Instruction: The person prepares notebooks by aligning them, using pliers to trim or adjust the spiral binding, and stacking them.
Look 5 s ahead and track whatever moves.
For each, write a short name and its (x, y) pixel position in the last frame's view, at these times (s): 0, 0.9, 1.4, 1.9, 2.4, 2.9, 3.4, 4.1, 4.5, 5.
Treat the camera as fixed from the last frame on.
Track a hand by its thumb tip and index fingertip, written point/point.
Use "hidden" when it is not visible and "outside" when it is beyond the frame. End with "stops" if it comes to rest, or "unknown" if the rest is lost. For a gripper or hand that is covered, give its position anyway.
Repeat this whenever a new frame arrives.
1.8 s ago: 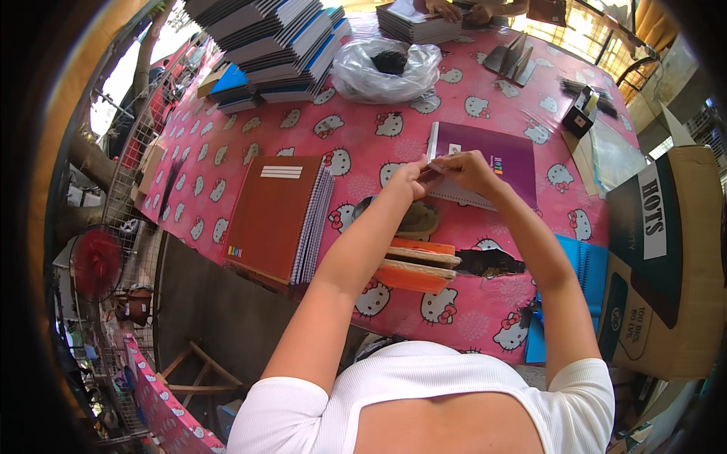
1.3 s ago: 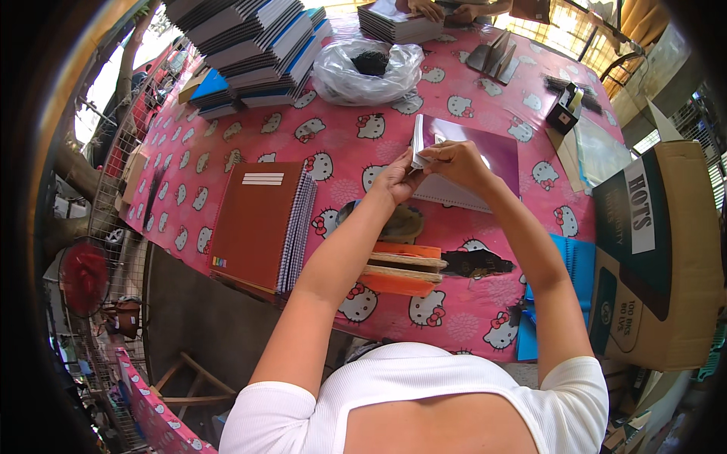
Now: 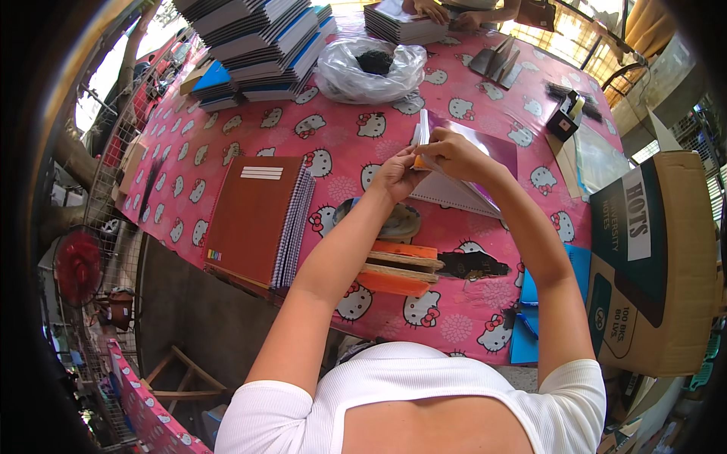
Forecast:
orange notebook: (423, 166) (445, 182) (356, 103) (437, 304) (453, 319) (424, 360) (402, 299) (412, 216) (378, 256) (398, 229)
purple notebook: (468, 162) (476, 164) (530, 98) (501, 221) stops
left hand: (417, 152)/(424, 143) (425, 172)/(415, 168) (347, 115)/(329, 98) (301, 285)/(326, 260) (289, 300)/(325, 305) (320, 337)/(350, 331) (349, 298)/(333, 283) (343, 243)/(328, 219) (365, 246)/(254, 225) (343, 223)/(322, 210)
right hand: (432, 160)/(413, 152) (453, 145)/(451, 134) (522, 128)/(517, 113) (516, 237)/(573, 201) (490, 402)/(534, 307) (495, 350)/(505, 329) (444, 308)/(451, 300) (452, 263)/(457, 250) (431, 271)/(437, 259) (444, 269)/(447, 251)

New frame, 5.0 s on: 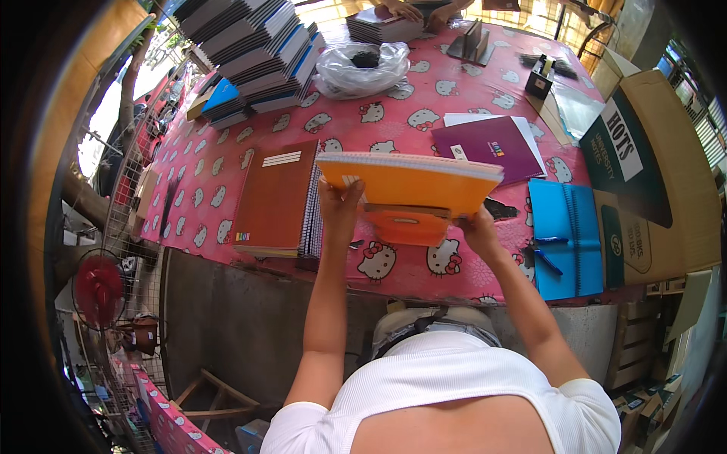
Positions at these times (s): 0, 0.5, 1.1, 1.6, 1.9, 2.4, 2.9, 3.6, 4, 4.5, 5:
orange notebook: (409, 184) (418, 268) (414, 173) (397, 193) (392, 188) (392, 188) (396, 212) (395, 195) stops
black spiral coil: (573, 227) (573, 227) (573, 227) (573, 207) (579, 211) (497, 219) (483, 214) (491, 195) (489, 194) stops
left hand: (360, 182)/(341, 177) (374, 260)/(363, 242) (352, 181)/(330, 153) (454, 201)/(455, 174) (453, 181)/(449, 175) (458, 189)/(458, 179) (453, 250)/(455, 233) (460, 208)/(456, 192) (457, 210)/(449, 199) stops
right hand: (457, 220)/(456, 201) (464, 269)/(470, 266) (455, 215)/(455, 204) (574, 195)/(577, 191) (570, 194)/(572, 180) (472, 245)/(477, 180) (483, 236)/(475, 225) (490, 209)/(485, 199) (482, 209)/(483, 191) (477, 203)/(477, 189) (478, 205)/(474, 191)

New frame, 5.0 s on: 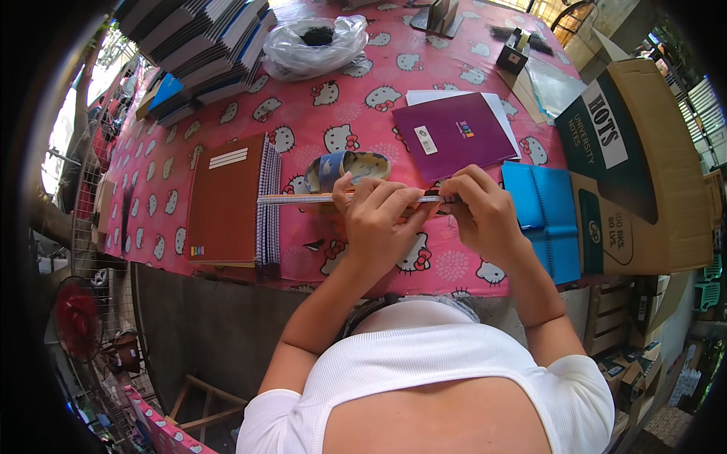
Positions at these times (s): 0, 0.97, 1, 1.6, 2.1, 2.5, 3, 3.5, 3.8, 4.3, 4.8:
orange notebook: (350, 199) (356, 209) (353, 207) (360, 197) (364, 196) (364, 197) (371, 197) (379, 193) (373, 188) (371, 195) (369, 205)
blue slide sandal: (348, 169) (348, 169) (348, 169) (468, 141) (501, 136) (442, 130) (433, 121) (366, 146) (339, 144) (329, 130) (325, 166)
blue-handled pliers: (534, 230) (534, 230) (534, 230) (534, 230) (534, 230) (534, 230) (534, 230) (534, 230) (534, 230) (534, 230) (504, 248)
black spiral coil: (460, 200) (469, 214) (469, 214) (465, 197) (460, 183) (437, 184) (449, 186) (418, 187) (394, 178) (372, 179) (368, 197)
left hand: (428, 206)/(419, 197) (420, 221)/(409, 197) (418, 219)/(407, 196) (415, 201)/(401, 193) (405, 193)/(394, 177) (385, 189)/(369, 174) (356, 189)/(332, 172) (326, 186)/(301, 170) (320, 185)/(290, 171) (292, 189)/(276, 175) (292, 196)/(281, 186)
right hand: (450, 204)/(446, 189) (406, 171)/(392, 159) (395, 169)/(380, 157) (463, 171)/(452, 147) (462, 169)/(451, 141) (434, 166)/(418, 134) (411, 162)/(393, 137) (378, 167)/(353, 146) (364, 161)/(336, 138) (340, 166)/(310, 143) (473, 206)/(484, 182)

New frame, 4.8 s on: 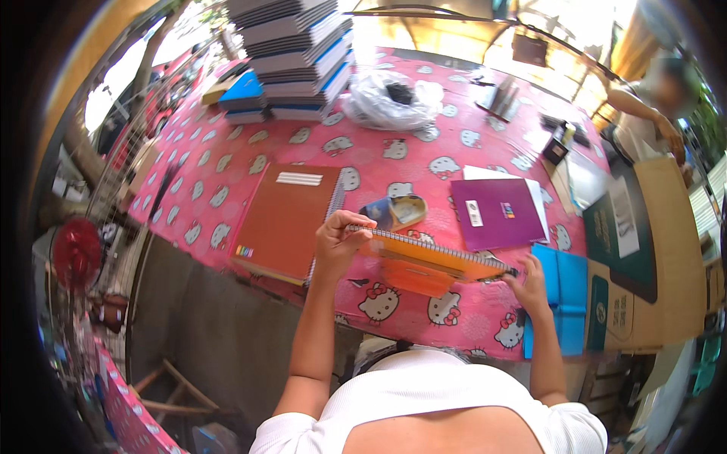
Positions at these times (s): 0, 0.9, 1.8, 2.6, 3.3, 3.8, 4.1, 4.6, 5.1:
orange notebook: (434, 257) (427, 251) (290, 188) (294, 211) stops
purple notebook: (498, 212) (498, 212) (498, 212) (490, 214) (484, 294) (444, 294) (436, 296) (426, 243) (440, 266)
blue-handled pliers: (519, 320) (476, 329) (539, 312) stops
black spiral coil: (441, 250) (474, 279) (239, 173) (258, 203) stops
left hand: (374, 231)/(367, 219) (446, 309)/(447, 301) (220, 220)/(226, 226) (243, 231)/(232, 223) (406, 237)/(420, 240) (394, 301)/(380, 278) (391, 294)/(380, 276) (391, 253)/(360, 222) (479, 296)/(488, 278)
right hand: (505, 278)/(518, 259) (461, 342)/(475, 318) (529, 279)/(539, 273) (519, 223)/(538, 219) (544, 268)/(551, 262) (475, 313)/(489, 303) (467, 310)/(473, 304) (460, 278)/(461, 266) (559, 272)/(563, 265)

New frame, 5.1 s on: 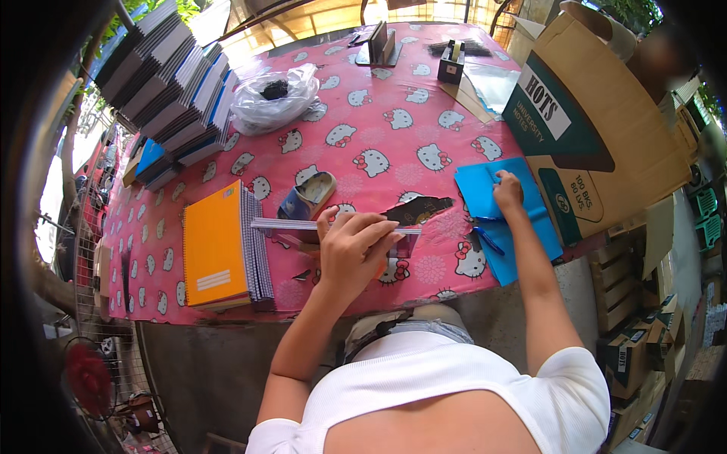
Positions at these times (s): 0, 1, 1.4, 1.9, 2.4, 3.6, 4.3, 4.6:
purple notebook: (335, 234) (330, 258) (331, 255) (331, 247) (330, 245) (337, 237) (329, 246) (324, 246)
black spiral coil: (505, 193) (431, 269) (431, 271) (428, 251) (452, 247) (488, 239) (414, 251) (410, 240)
left hand: (395, 244)/(394, 223) (388, 288)/(388, 272) (396, 278)/(388, 263) (395, 256)/(387, 244) (394, 253)/(390, 240) (386, 243)/(374, 240) (384, 258)/(367, 237) (383, 254)/(366, 244)
right hand: (495, 183)/(496, 175) (425, 280)/(414, 267) (425, 279)/(416, 270) (421, 255)/(416, 238) (413, 245)/(416, 233) (394, 241)/(401, 234) (332, 202)/(316, 188) (332, 205)/(328, 178)

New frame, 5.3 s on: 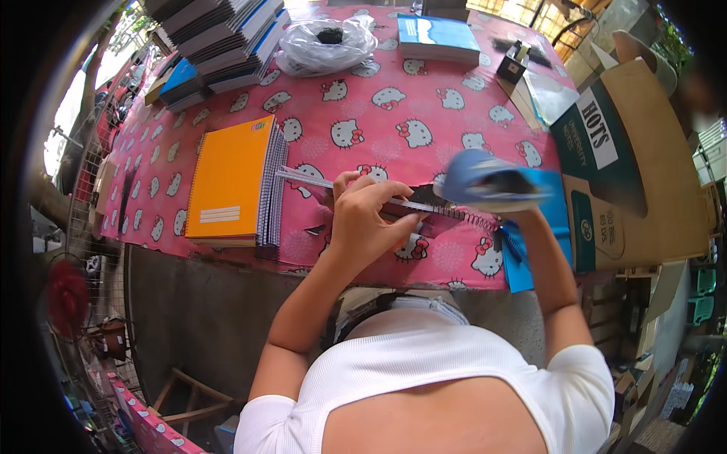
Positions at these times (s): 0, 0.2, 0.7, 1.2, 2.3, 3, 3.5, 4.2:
purple notebook: (366, 197) (367, 195) (373, 205) (383, 205) (399, 198) (389, 194) (379, 188) (376, 183)
blue slide sandal: (492, 183) (465, 176) (480, 166) (416, 167) (385, 140) (344, 144) (325, 149) (412, 142)
black spiral coil: (468, 217) (464, 213) (449, 211) (442, 205) (433, 188) (407, 179) (386, 169) (392, 165)
left hand: (415, 218)/(406, 199) (414, 215)/(405, 195) (392, 202)/(378, 184) (369, 195)/(353, 178) (340, 173)/(319, 152) (324, 169)/(301, 146) (303, 177)/(293, 156) (285, 149)/(278, 139)
right hand: (460, 203)/(459, 185) (451, 207)/(450, 182) (443, 191)/(432, 164) (421, 187)/(414, 165) (385, 165)/(367, 139) (359, 163)/(345, 144) (365, 159)/(356, 142) (502, 242)/(518, 220)

